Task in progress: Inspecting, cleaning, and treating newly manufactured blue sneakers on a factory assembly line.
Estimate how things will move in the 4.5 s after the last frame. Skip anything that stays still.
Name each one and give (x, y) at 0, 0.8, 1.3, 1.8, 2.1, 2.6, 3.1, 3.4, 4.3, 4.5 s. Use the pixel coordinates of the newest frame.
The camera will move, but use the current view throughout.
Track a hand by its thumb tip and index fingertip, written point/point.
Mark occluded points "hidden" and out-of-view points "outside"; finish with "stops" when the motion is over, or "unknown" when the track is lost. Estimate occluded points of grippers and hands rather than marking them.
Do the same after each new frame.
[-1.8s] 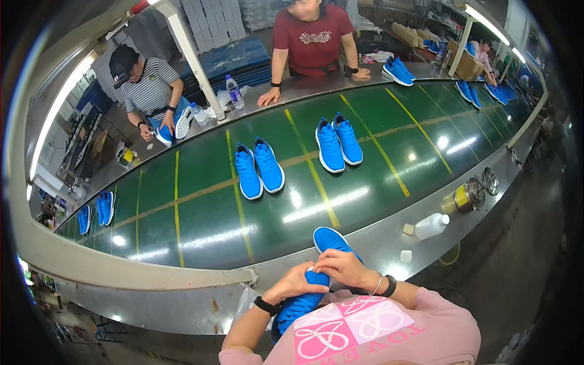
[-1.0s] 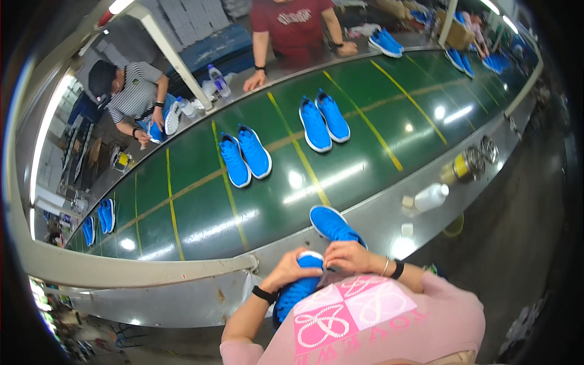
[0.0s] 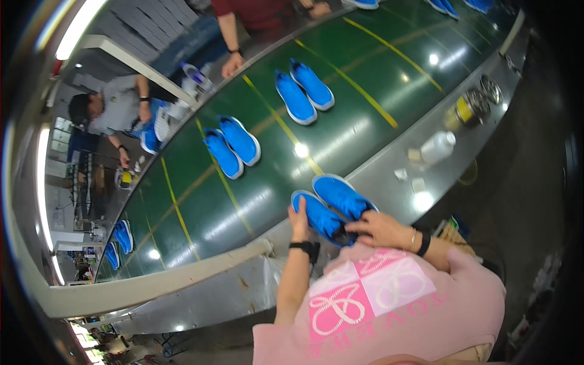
blue sneaker: (321, 219) (329, 203) (329, 194) (302, 194) (267, 191) (236, 193) stops
blue sneaker: (345, 198) (355, 196) (351, 180) (324, 174) (288, 173) (256, 174) stops
blue sneaker: (223, 154) (223, 154) (223, 154) (219, 157) (211, 143) (199, 155) stops
blue sneaker: (240, 141) (240, 141) (240, 141) (238, 146) (222, 127) (214, 140) stops
blue sneaker: (295, 98) (295, 98) (295, 98) (295, 98) (295, 98) (295, 98) (288, 118) (289, 127) (319, 218) (324, 213)
blue sneaker: (312, 86) (312, 86) (312, 86) (312, 86) (312, 86) (312, 86) (300, 101) (292, 98) (298, 227) (302, 221)
left hand: (302, 199)/(301, 200) (299, 206)/(302, 204) (250, 147)/(231, 140) (234, 136)/(216, 138) (213, 118)/(193, 116) (300, 96)/(285, 81) (299, 101)/(287, 97) (302, 107)/(288, 107) (304, 237)/(303, 233) (317, 237)/(295, 229)
right hand: (363, 236)/(352, 228) (344, 218)/(344, 204) (340, 207)/(339, 189) (316, 203)/(314, 190) (287, 199)/(278, 189) (295, 194)/(287, 187) (314, 214)/(309, 213) (332, 161)/(329, 152) (335, 216)/(325, 197) (343, 221)/(334, 196)

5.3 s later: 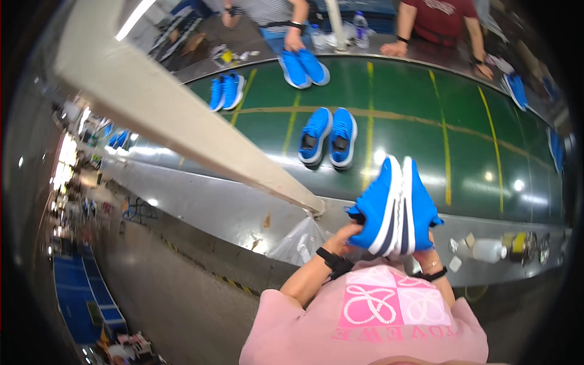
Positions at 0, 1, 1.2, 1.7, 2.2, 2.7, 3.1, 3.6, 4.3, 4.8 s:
blue sneaker: (419, 206) (420, 210) (424, 208) (441, 203) (447, 198) (444, 198) (427, 202) (413, 212) (414, 209) (413, 218)
blue sneaker: (378, 206) (374, 199) (374, 198) (375, 194) (385, 188) (387, 187) (391, 192) (381, 204) (383, 203) (378, 210)
left hand: (367, 229)/(376, 218) (360, 218)/(369, 215) (358, 213)/(364, 212) (361, 210)/(362, 191) (372, 218)/(361, 180) (374, 217)/(367, 186) (374, 222)/(380, 196) (363, 206)/(363, 197) (378, 206)/(372, 190) (373, 208)/(367, 197)
right hand: (421, 226)/(415, 217) (437, 238)/(433, 226) (440, 242)/(437, 228) (452, 229)/(449, 209) (436, 231)/(454, 202) (433, 228)/(449, 207) (418, 232)/(426, 210) (422, 221)/(426, 211) (418, 215)/(422, 205) (417, 217)/(420, 208)

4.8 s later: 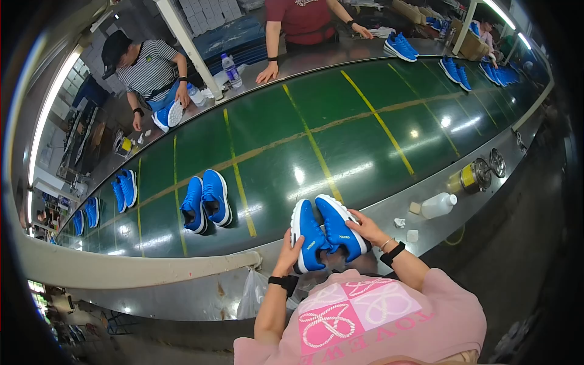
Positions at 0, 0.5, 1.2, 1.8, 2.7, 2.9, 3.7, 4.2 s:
blue sneaker: (341, 227) (341, 219) (343, 218) (342, 224) (352, 211) stops
blue sneaker: (308, 235) (310, 223) (311, 224) (311, 229) stops
left hand: (302, 236)/(293, 228) (293, 222)/(311, 217) (294, 226)/(316, 223) (295, 228)/(313, 226) (310, 258)/(315, 250) (310, 264)/(315, 251) (319, 264)/(319, 261) (313, 261)/(318, 257)
right hand: (348, 222)/(348, 211) (352, 207)/(334, 212) (355, 212)/(338, 220) (352, 215)/(336, 222) (363, 229)/(356, 228) (365, 228)/(353, 228) stops

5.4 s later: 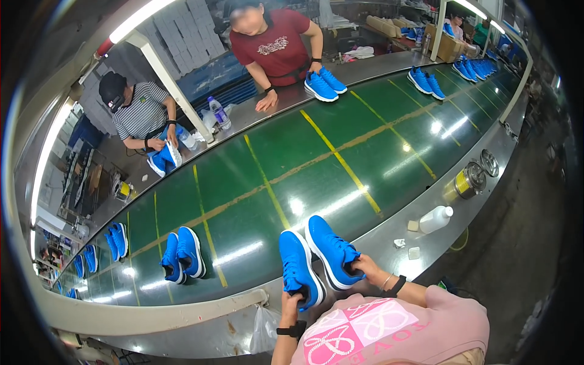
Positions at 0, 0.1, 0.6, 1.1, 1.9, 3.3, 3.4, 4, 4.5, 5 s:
blue sneaker: (333, 252) (332, 253) (332, 253) (333, 261) (332, 254) (340, 264) stops
blue sneaker: (298, 269) (299, 273) (302, 285) (304, 271) stops
small white cloth: (400, 243) (400, 243) (400, 243) (400, 243) (400, 243) (400, 243) (398, 238) (371, 254) (360, 271) (347, 259)
left hand: (301, 298)/(294, 279) (299, 299)/(291, 280) (287, 295)/(283, 276) (340, 288)/(361, 275) (338, 263)/(328, 262) (327, 255)/(317, 259) (325, 255)/(314, 258) (327, 252)/(315, 258) (330, 250)/(319, 257) (332, 251)/(322, 257)
right hand: (351, 268)/(344, 261) (351, 267)/(345, 263) (352, 267)/(344, 261) (355, 267)/(344, 258) (354, 239)/(346, 238) (394, 249)/(391, 245) (403, 246)/(402, 240) (376, 253)/(375, 252) (363, 271)/(363, 270) (351, 257)/(351, 257)

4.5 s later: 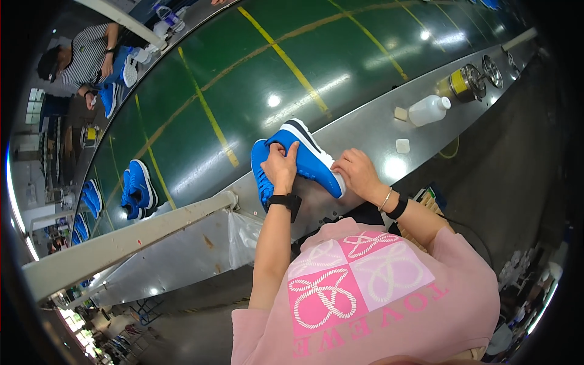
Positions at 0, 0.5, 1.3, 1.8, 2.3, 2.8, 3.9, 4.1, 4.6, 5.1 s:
blue sneaker: (308, 159) (312, 159) (311, 160) (298, 124) (314, 156) (322, 168) (304, 148) (301, 160) (298, 168) (303, 164)
blue sneaker: (263, 173) (263, 173) (263, 173) (263, 173) (263, 173) (263, 173) (263, 173) (260, 177) (273, 178) (283, 173)
small white cloth: (336, 170) (319, 154) (285, 131) (308, 79) (343, 152) (314, 135) (359, 138) (354, 141) (354, 153) (354, 153)
left hand: (297, 143)/(284, 152) (299, 144)/(289, 151) (305, 147)/(292, 153) (310, 147)/(296, 135) (330, 198)/(319, 186) (333, 216)/(326, 205) (315, 188)/(318, 177) (278, 202)/(266, 180) (281, 192)/(267, 177) (291, 185)/(283, 177)
right hand: (337, 171)/(337, 170) (322, 152)/(322, 152) (286, 129)/(287, 128) (311, 72)/(301, 73) (346, 147)/(339, 147) (318, 135)/(317, 133) (360, 134)/(361, 132) (355, 132)/(357, 134) (323, 194)/(308, 183) (323, 196)/(310, 186)

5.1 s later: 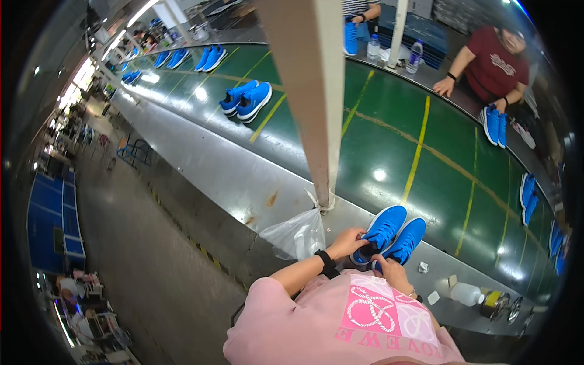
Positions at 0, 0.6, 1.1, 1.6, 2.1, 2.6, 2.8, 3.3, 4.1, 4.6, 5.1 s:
blue sneaker: (402, 244) (416, 225) (405, 149) (387, 153) stops
blue sneaker: (380, 233) (395, 213) (378, 149) (355, 149) stops
left hand: (367, 244)/(367, 233) (353, 221)/(355, 218) (348, 232)/(350, 229) (350, 233)/(348, 241) (351, 228)/(349, 237) (353, 232)/(352, 237) (361, 228)/(364, 221) (314, 157)/(303, 136) (305, 154)/(288, 132) (303, 156)/(288, 134) (298, 154)/(281, 133)
right hand: (375, 272)/(377, 258) (397, 236)/(400, 226) (384, 188)/(380, 172) (391, 253)/(386, 263) (399, 251)/(390, 266) (399, 251)/(390, 265) (398, 253)/(389, 267) (386, 256)/(377, 268) stops

